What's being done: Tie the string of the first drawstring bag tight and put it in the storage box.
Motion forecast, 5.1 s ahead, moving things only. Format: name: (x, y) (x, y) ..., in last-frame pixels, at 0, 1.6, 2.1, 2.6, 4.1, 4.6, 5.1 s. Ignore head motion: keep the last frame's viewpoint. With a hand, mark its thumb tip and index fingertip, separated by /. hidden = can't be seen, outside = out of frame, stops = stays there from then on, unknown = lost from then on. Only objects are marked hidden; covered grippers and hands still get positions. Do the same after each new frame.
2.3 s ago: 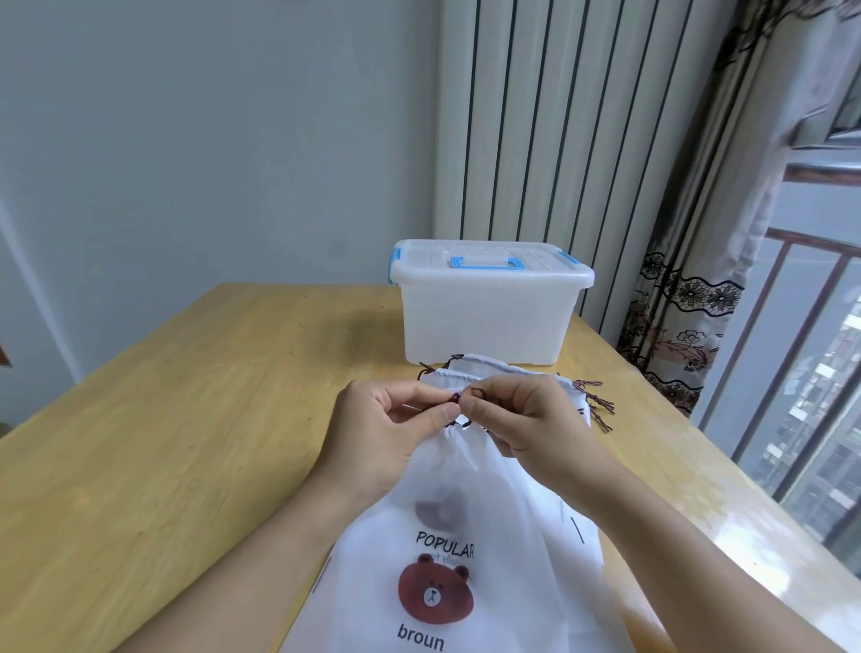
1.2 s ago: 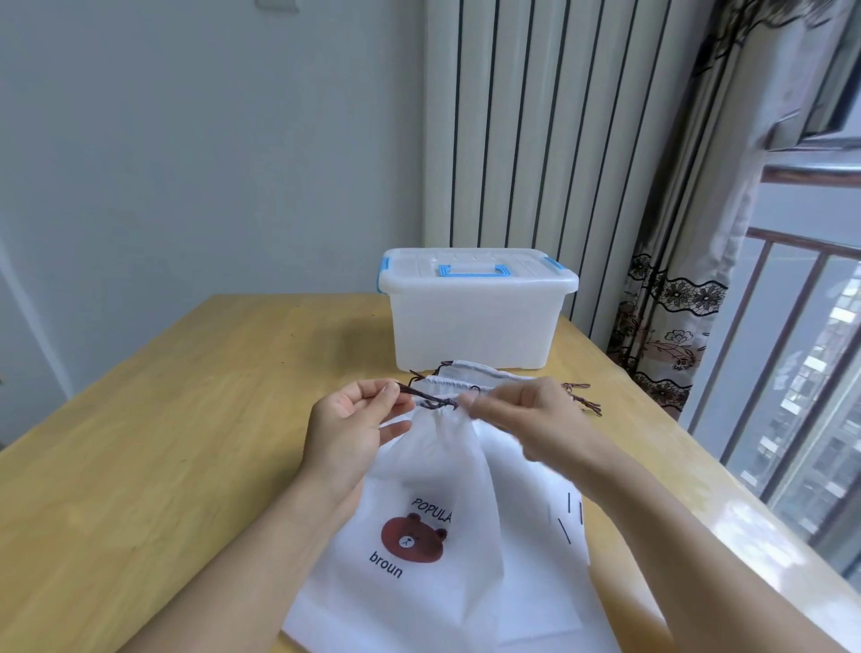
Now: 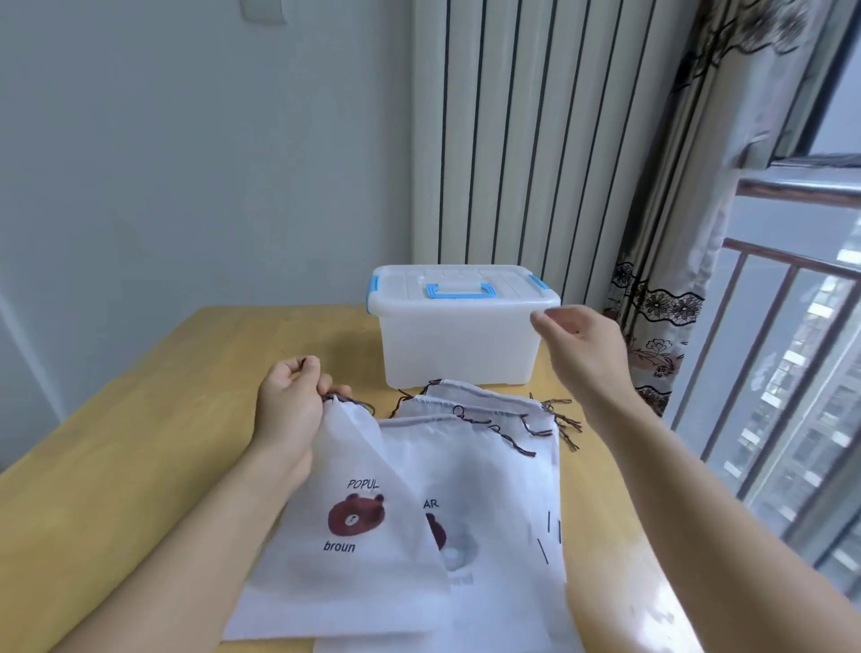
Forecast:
white drawstring bag with bear print: (352, 518) (331, 396) (349, 395) (338, 422) (450, 181) (441, 283) (331, 322)
translucent plastic storage box: (461, 342) (461, 342) (461, 309) (447, 321) (444, 310) (450, 313) (371, 284)
box lid with blue handle: (461, 287) (451, 280) (506, 203) (418, 213) (262, 372) stops
left hand: (310, 360)/(318, 366) (366, 307)/(365, 306) (373, 313)/(373, 310) (360, 317)/(360, 322) (387, 247)/(378, 267) (353, 287)/(354, 270) (238, 308)/(236, 269)
right hand: (536, 309)/(540, 311) (452, 327)/(471, 301) (518, 173)/(524, 210) (433, 161)/(460, 193) (490, 150)/(494, 160) (480, 267)/(471, 276) (359, 324)/(369, 342)

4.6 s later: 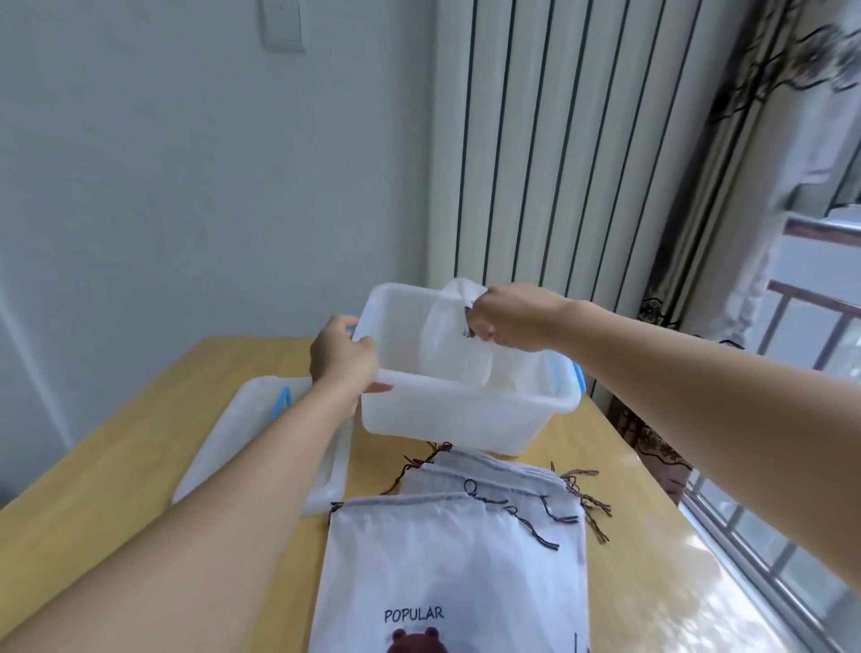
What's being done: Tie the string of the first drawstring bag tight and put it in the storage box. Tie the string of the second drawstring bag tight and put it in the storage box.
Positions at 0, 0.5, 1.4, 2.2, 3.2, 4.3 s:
white drawstring bag with bear print: (455, 339) (329, 393) (347, 409) (347, 409) hidden hidden
white drawstring bag with bear print: (437, 590) (437, 590) (437, 590) (437, 590) (431, 646) (457, 618)
translucent plastic storage box: (464, 377) (369, 363) (364, 385) (50, 607) (87, 589) (87, 589)
left hand: (357, 343)/(360, 323) (224, 381)/(224, 334) (255, 476)/(275, 465) outside/(2, 471) (385, 515)/(394, 515) (328, 508)/(346, 499)
right hand: (499, 323)/(488, 332) (360, 398)/(372, 414) (413, 423)/(399, 425) (340, 512)/(349, 444) (467, 552)/(474, 526) (530, 492)/(539, 525)

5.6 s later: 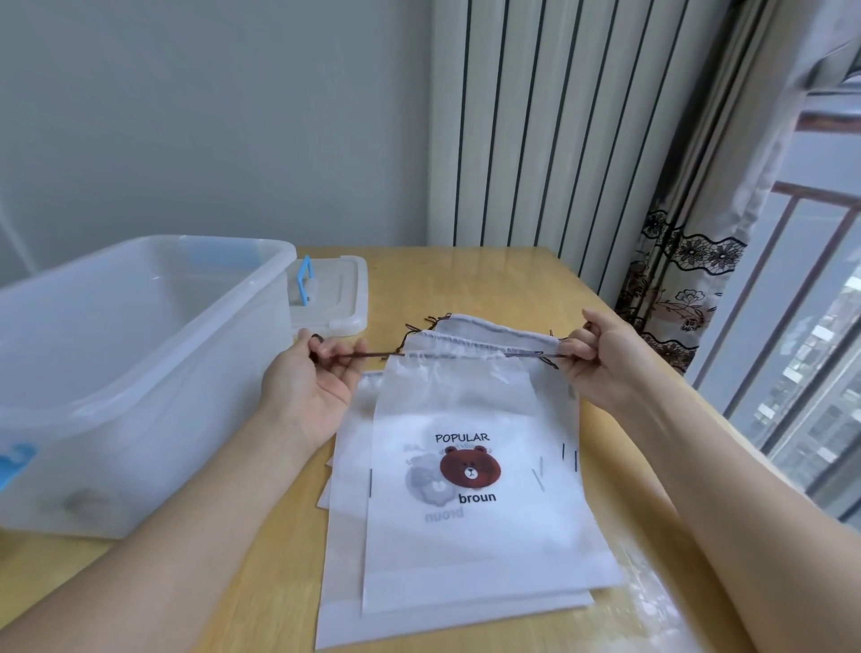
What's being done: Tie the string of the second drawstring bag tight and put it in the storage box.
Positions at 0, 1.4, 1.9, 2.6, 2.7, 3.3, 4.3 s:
white drawstring bag with bear print: (471, 469) (502, 509) (472, 541) (484, 562) (485, 561) (480, 565) (490, 572)
left hand: (305, 333)/(312, 347) (439, 403)/(447, 368) (421, 360)/(442, 363) (455, 365)/(460, 394) (449, 363)/(454, 388) (460, 377)/(463, 403) (443, 350)/(464, 394)
right hand: (581, 315)/(607, 336) (480, 344)/(481, 372) (497, 395)/(461, 382) (500, 399)/(447, 365) (483, 415)/(451, 379) (468, 428)/(459, 412) (458, 374)/(459, 407)

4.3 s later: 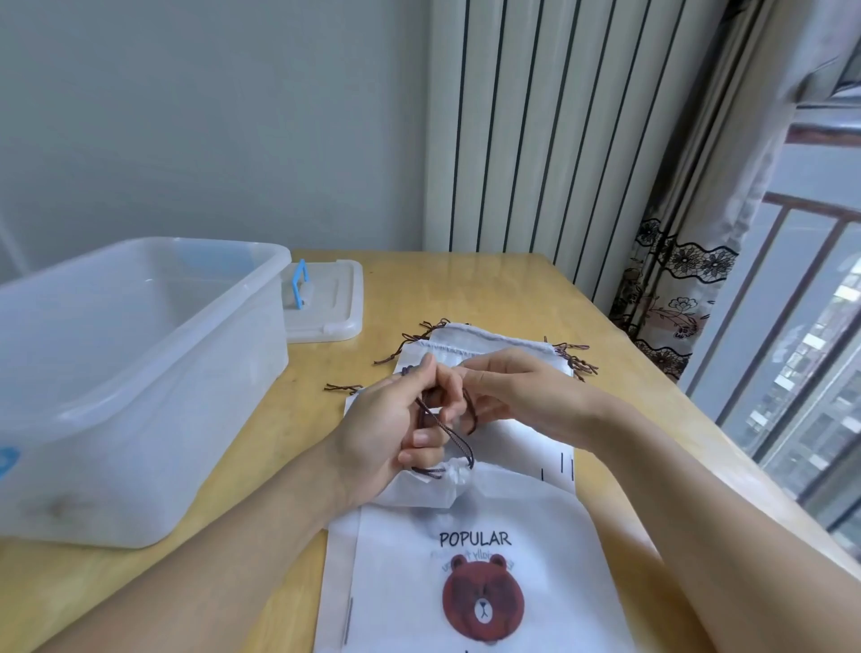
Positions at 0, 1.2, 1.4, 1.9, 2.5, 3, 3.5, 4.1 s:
white drawstring bag with bear print: (482, 579) (494, 539) (494, 538) (485, 548) (464, 498) (451, 502) (455, 513) (462, 533)
left hand: (436, 355)/(457, 400) (401, 344)/(435, 359) (404, 333)/(446, 347) (359, 324)/(381, 393) (407, 377)/(371, 336) (446, 412)/(416, 397) (457, 390)/(436, 417) (424, 364)/(440, 391)
right hand: (452, 379)/(453, 413) (447, 400)/(466, 414) (467, 337)/(458, 392) (505, 329)/(505, 335) (456, 440)/(459, 394) (477, 412)/(493, 426) (462, 388)/(476, 404) (444, 371)/(446, 367)

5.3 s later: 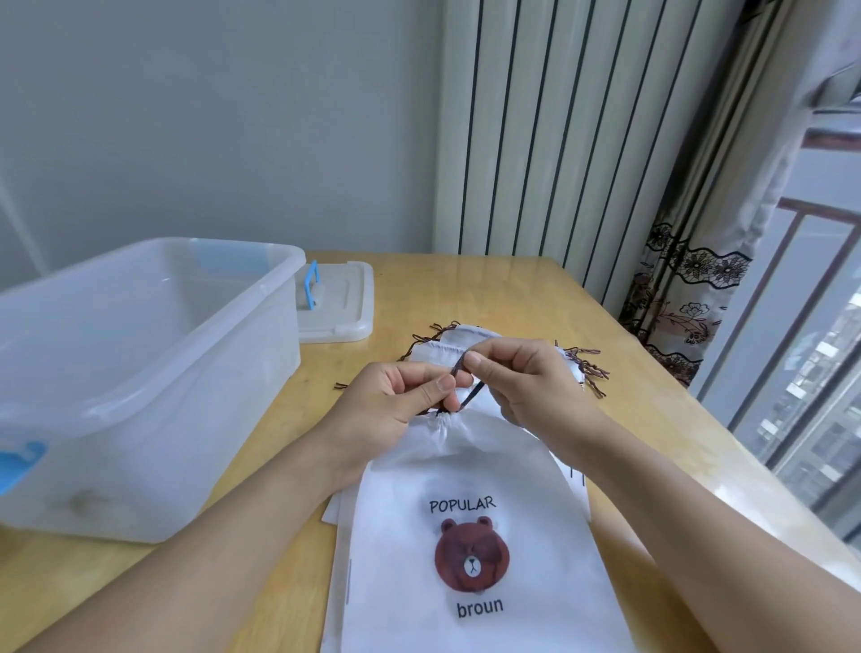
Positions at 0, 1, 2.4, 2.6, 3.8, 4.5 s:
white drawstring bag with bear print: (471, 549) (472, 556) (478, 531) (476, 523) (479, 532) (463, 541)
left hand: (452, 377)/(462, 399) (460, 400)/(468, 411) (435, 374)/(441, 376) (438, 376)/(428, 346) (451, 393)/(455, 380) (440, 380)/(444, 372)
right hand: (473, 355)/(463, 380) (446, 372)/(440, 372) (459, 406)/(442, 395) (453, 407)/(453, 409) (439, 411)/(440, 384) (468, 395)/(456, 388)

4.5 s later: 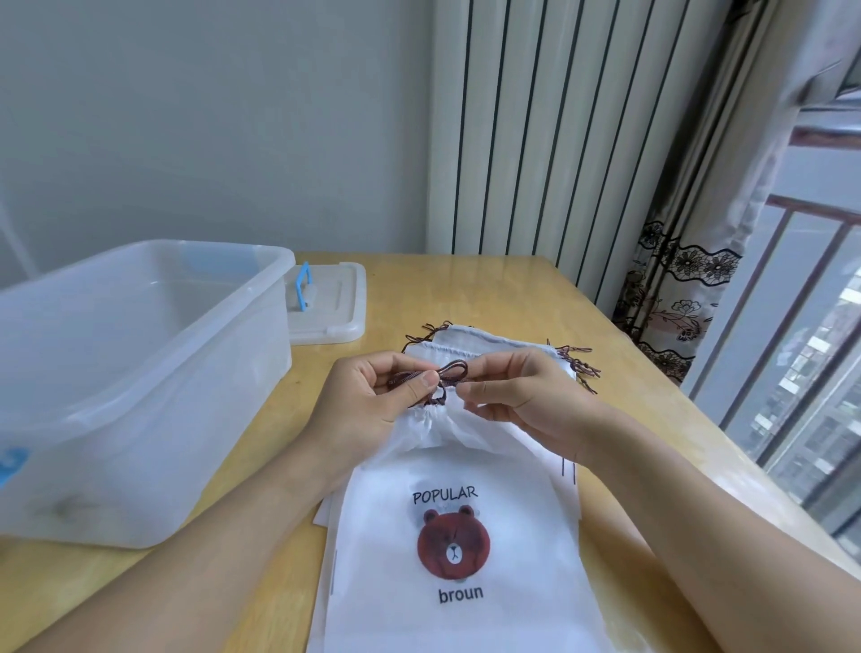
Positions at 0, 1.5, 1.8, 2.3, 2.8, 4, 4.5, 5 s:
white drawstring bag with bear print: (455, 541) (475, 542) (463, 544) (416, 559) (455, 552) (497, 556) (513, 534) (459, 536)
left hand: (430, 381)/(435, 373) (433, 386)/(447, 376) (439, 385)/(451, 376) (445, 388)/(459, 381) (454, 400)/(464, 385) (448, 398)/(454, 393) (444, 393)/(433, 366) (432, 376)/(437, 377)
right hand: (459, 395)/(447, 388) (438, 400)/(446, 403) (443, 390)/(468, 396) (445, 419)/(448, 409) (472, 379)/(468, 406) (455, 400)/(456, 409) (451, 399)/(455, 406) (445, 372)/(444, 392)

